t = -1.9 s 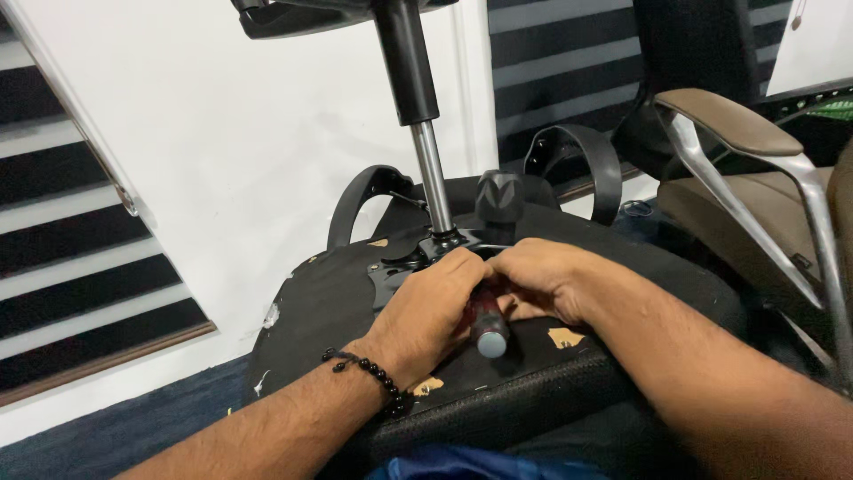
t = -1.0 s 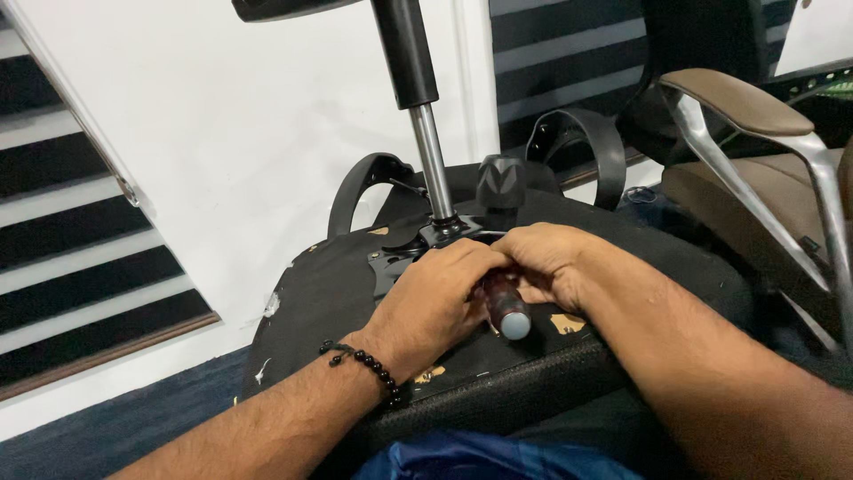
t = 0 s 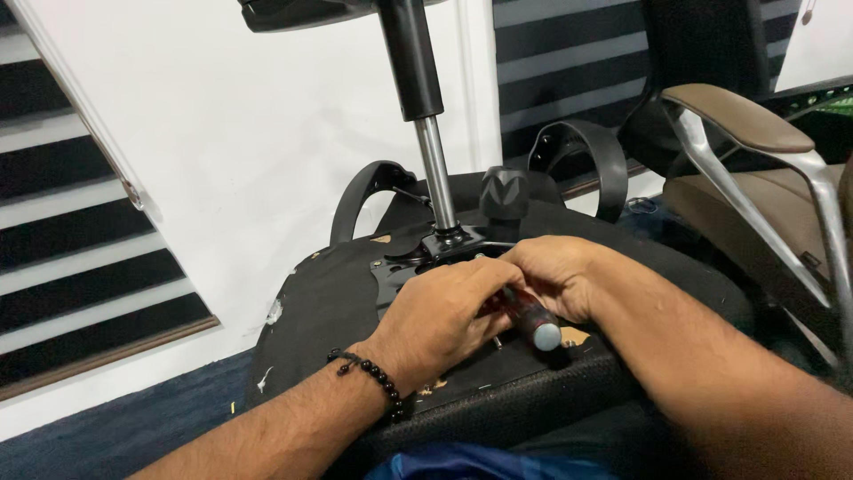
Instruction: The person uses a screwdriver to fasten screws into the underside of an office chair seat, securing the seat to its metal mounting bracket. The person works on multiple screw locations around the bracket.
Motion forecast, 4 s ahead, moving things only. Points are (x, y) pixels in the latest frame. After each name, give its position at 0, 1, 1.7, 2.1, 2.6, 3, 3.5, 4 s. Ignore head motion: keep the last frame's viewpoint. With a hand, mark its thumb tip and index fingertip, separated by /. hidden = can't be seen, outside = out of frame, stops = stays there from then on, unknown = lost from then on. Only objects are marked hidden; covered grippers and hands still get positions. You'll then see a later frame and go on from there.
red-handled screwdriver: (524, 311) (512, 314) (507, 312) (495, 319) (498, 318) (492, 328) (503, 322) (507, 325)
left hand: (512, 321)/(520, 282) (504, 329)/(527, 286) (509, 323)/(527, 289) (522, 328)/(525, 290) (509, 330)/(523, 301) (530, 338)/(525, 309) (530, 338)/(522, 298) (515, 332)/(530, 295)
right hand: (495, 274)/(491, 287) (480, 269)/(479, 280) (483, 259)/(484, 277) (477, 271)/(474, 281) (489, 265)/(486, 282) (481, 268)/(481, 279) (488, 269)/(483, 283) (486, 259)/(484, 279)

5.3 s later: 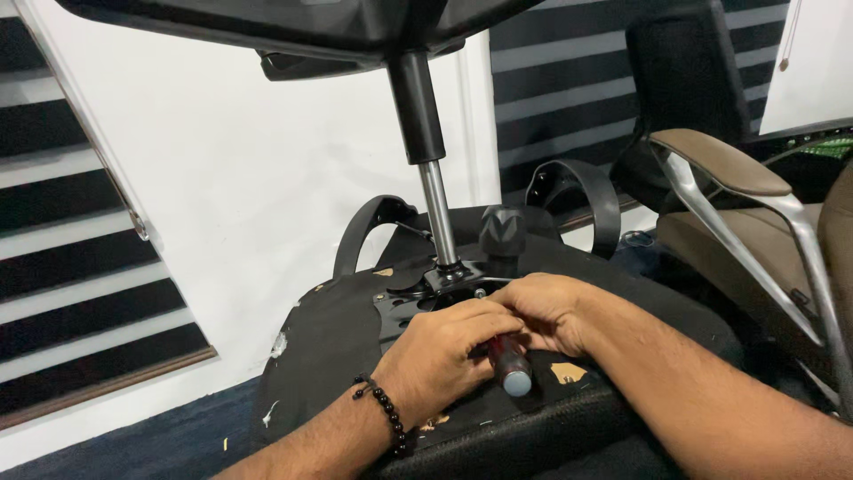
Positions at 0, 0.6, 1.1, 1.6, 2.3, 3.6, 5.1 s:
red-handled screwdriver: (504, 356) (507, 357) (506, 359) (501, 358) (501, 349) (475, 356) (539, 361)
left hand: (512, 363)/(521, 324) (512, 361)/(518, 323) (512, 364)/(514, 324) (532, 384)/(515, 325) (517, 368)/(516, 313) (498, 353)/(513, 316) (517, 366)/(529, 334)

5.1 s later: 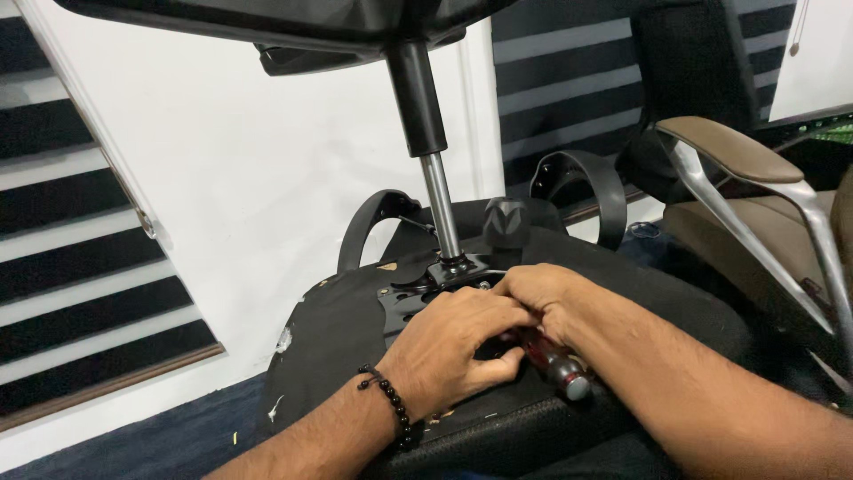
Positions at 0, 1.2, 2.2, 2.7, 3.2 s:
red-handled screwdriver: (541, 353) (477, 272) (569, 188) (561, 188) (567, 193)
left hand: (518, 358)/(530, 326) (491, 295)/(481, 275) (517, 352)/(507, 336) stops
right hand: (486, 299)/(484, 302) (482, 292)/(473, 257) (558, 198)/(566, 170) (553, 198)/(556, 172) (589, 154)/(551, 190)

